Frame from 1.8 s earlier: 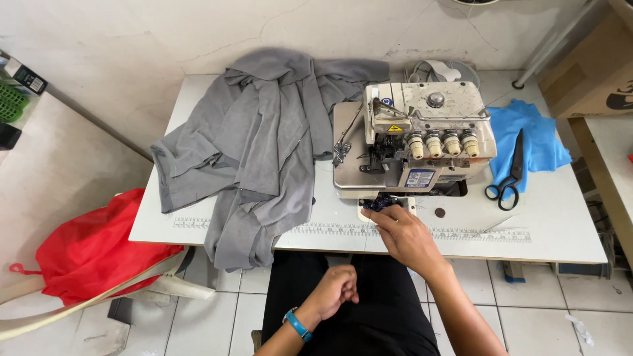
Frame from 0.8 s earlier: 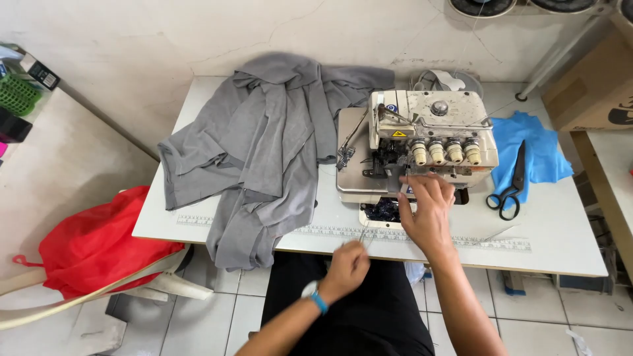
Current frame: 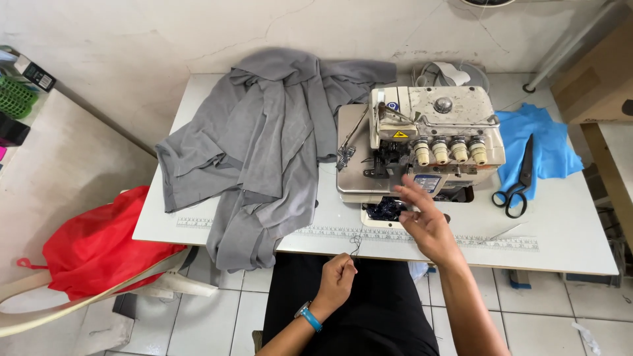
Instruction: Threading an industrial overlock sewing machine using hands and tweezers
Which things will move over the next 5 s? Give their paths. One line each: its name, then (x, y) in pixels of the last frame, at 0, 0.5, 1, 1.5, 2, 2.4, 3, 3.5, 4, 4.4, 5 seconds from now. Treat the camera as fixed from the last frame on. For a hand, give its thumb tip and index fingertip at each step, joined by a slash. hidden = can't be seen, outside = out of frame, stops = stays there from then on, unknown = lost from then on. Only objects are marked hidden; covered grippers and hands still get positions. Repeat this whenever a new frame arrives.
black scissors: (521, 182) (521, 182) (521, 182) (521, 182) (521, 182) (521, 182) (523, 180) (535, 186) (410, 287) (387, 277) (554, 201)
thin dark sewing thread: (356, 244) (357, 245) (319, 265) (361, 254) (376, 239) (358, 239) (349, 253) (350, 253) (352, 249) (348, 248) hidden
left hand: (350, 264)/(343, 278) (344, 263)/(342, 278) (278, 332)/(281, 340) (300, 295)/(302, 307) (371, 201)/(370, 218) (352, 229)/(351, 244) (346, 255)/(355, 265) (344, 256)/(352, 266) (346, 253)/(355, 263) (343, 252)/(352, 260) (214, 347)/(210, 336)
right hand: (402, 217)/(397, 189) (397, 235)/(388, 203) (386, 233)/(384, 214) (363, 261)/(349, 260) (382, 291)/(369, 289) (384, 295)/(372, 287) (501, 196)/(518, 208) (523, 206)/(521, 208) (413, 325)/(426, 320) (393, 317)/(423, 304) (538, 222)/(531, 223)

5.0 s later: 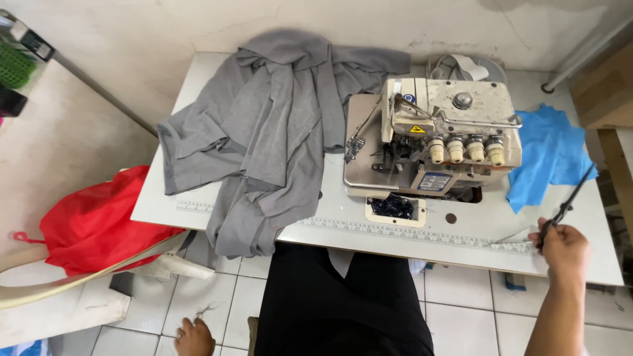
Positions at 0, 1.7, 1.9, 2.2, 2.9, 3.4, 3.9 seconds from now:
black scissors: (565, 208) (543, 188) stops
thin dark sewing thread: hidden (356, 131) (300, 144) (307, 144) (274, 209) (336, 205) (334, 208)
left hand: (208, 332)/(205, 320) (348, 147)/(352, 131) (274, 131)/(276, 127) (108, 199)/(106, 202) (257, 204)/(254, 204) (332, 212)/(329, 222) (329, 215)/(322, 227)
right hand: (545, 228)/(538, 228) (431, 229)/(428, 231) (431, 230)/(428, 232) (430, 230)/(428, 231) (483, 182)/(460, 200) (461, 160)/(467, 164) (448, 159)/(451, 157)

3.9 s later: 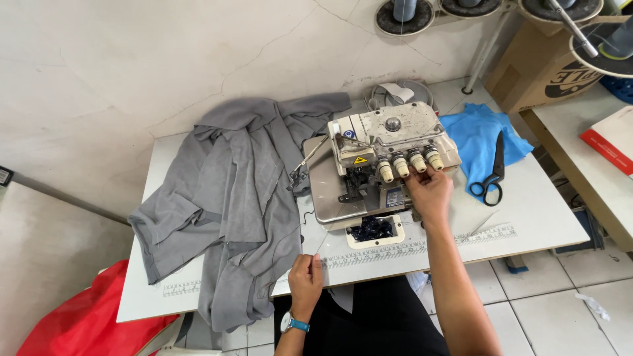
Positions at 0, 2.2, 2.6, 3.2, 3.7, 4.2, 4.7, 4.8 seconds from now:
thin dark sewing thread: (319, 248) (317, 248) (319, 259) (339, 239) (302, 270) (299, 277) (293, 282) (291, 283)
right hand: (405, 174)/(407, 172) (414, 184)/(412, 187) (429, 201)/(428, 193) (470, 261)/(465, 259) (438, 254)/(435, 248) (464, 234)/(461, 228) (493, 169)/(508, 165) (487, 166)/(503, 166)

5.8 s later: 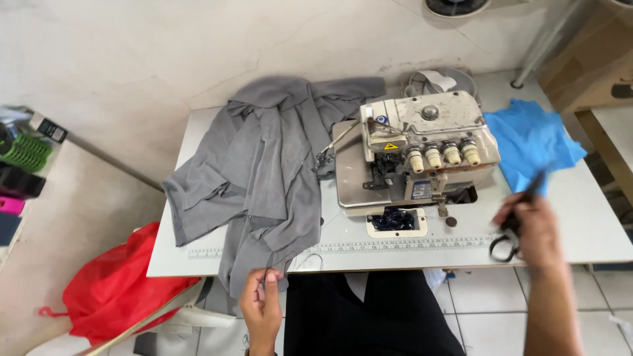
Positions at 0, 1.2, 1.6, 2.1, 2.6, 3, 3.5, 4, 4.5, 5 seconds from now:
black scissors: (520, 215) (554, 273) (541, 196) (524, 183) (529, 188) stops
metal tweezers: (509, 231) (509, 231) (509, 231) (509, 231) (509, 231) (497, 231) (423, 246) (408, 211) (388, 187) (389, 248)
thin dark sewing thread: (307, 260) (371, 195) hidden hidden hidden (378, 170) (380, 192) (382, 194) (382, 200) (382, 219)
left hand: (270, 275)/(278, 275) (225, 333)/(225, 333) (240, 315)/(240, 309) (389, 235)/(395, 207) (369, 190)/(388, 182) (380, 187)/(379, 183) (377, 215)/(377, 215) (378, 222)/(380, 220) (366, 230)/(369, 226) (361, 223)/(361, 216)
right hand: (518, 209)/(508, 202) (501, 238)/(500, 243) (507, 171)/(502, 158) (517, 195)/(518, 181) (510, 245)/(505, 223) (512, 244)/(504, 224) (426, 251)/(420, 246) (397, 212)/(405, 197) (381, 176)/(379, 175) (380, 239)/(375, 238)

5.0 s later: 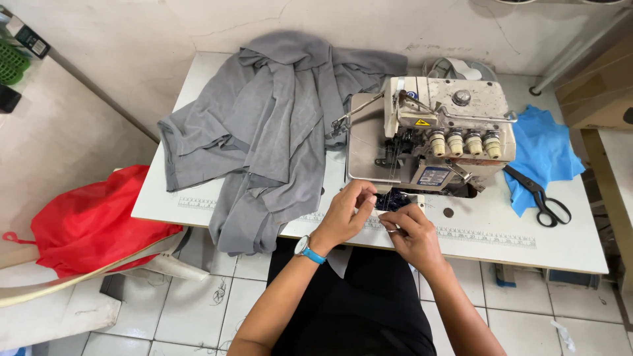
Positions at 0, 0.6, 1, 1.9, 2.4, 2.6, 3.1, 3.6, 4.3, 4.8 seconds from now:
metal tweezers: (394, 228) (394, 232) (402, 229) (473, 276) (446, 257) (431, 251) (424, 245) (415, 225) (403, 180) (402, 178)
thin dark sewing thread: (388, 201) (387, 206) (394, 208) (400, 211) (398, 211) (398, 211) (391, 212) (385, 195) (395, 156) (399, 156)
left hand: (374, 199)/(374, 192) (338, 185)/(337, 179) (391, 212)/(399, 207) (391, 217)/(391, 216) (384, 206)/(383, 210) (383, 205)/(386, 210) (381, 204)/(385, 209) (351, 164)/(358, 168) (386, 139)/(389, 142) (387, 141)/(392, 147)
right hand: (385, 219)/(381, 217) (386, 224)/(381, 222) (392, 225)/(387, 223) (487, 277)/(442, 255) (422, 246)/(436, 245) (408, 237)/(422, 241) (403, 227)/(409, 238) (402, 209)/(406, 223) (400, 163)/(395, 173) (402, 159)/(397, 171)

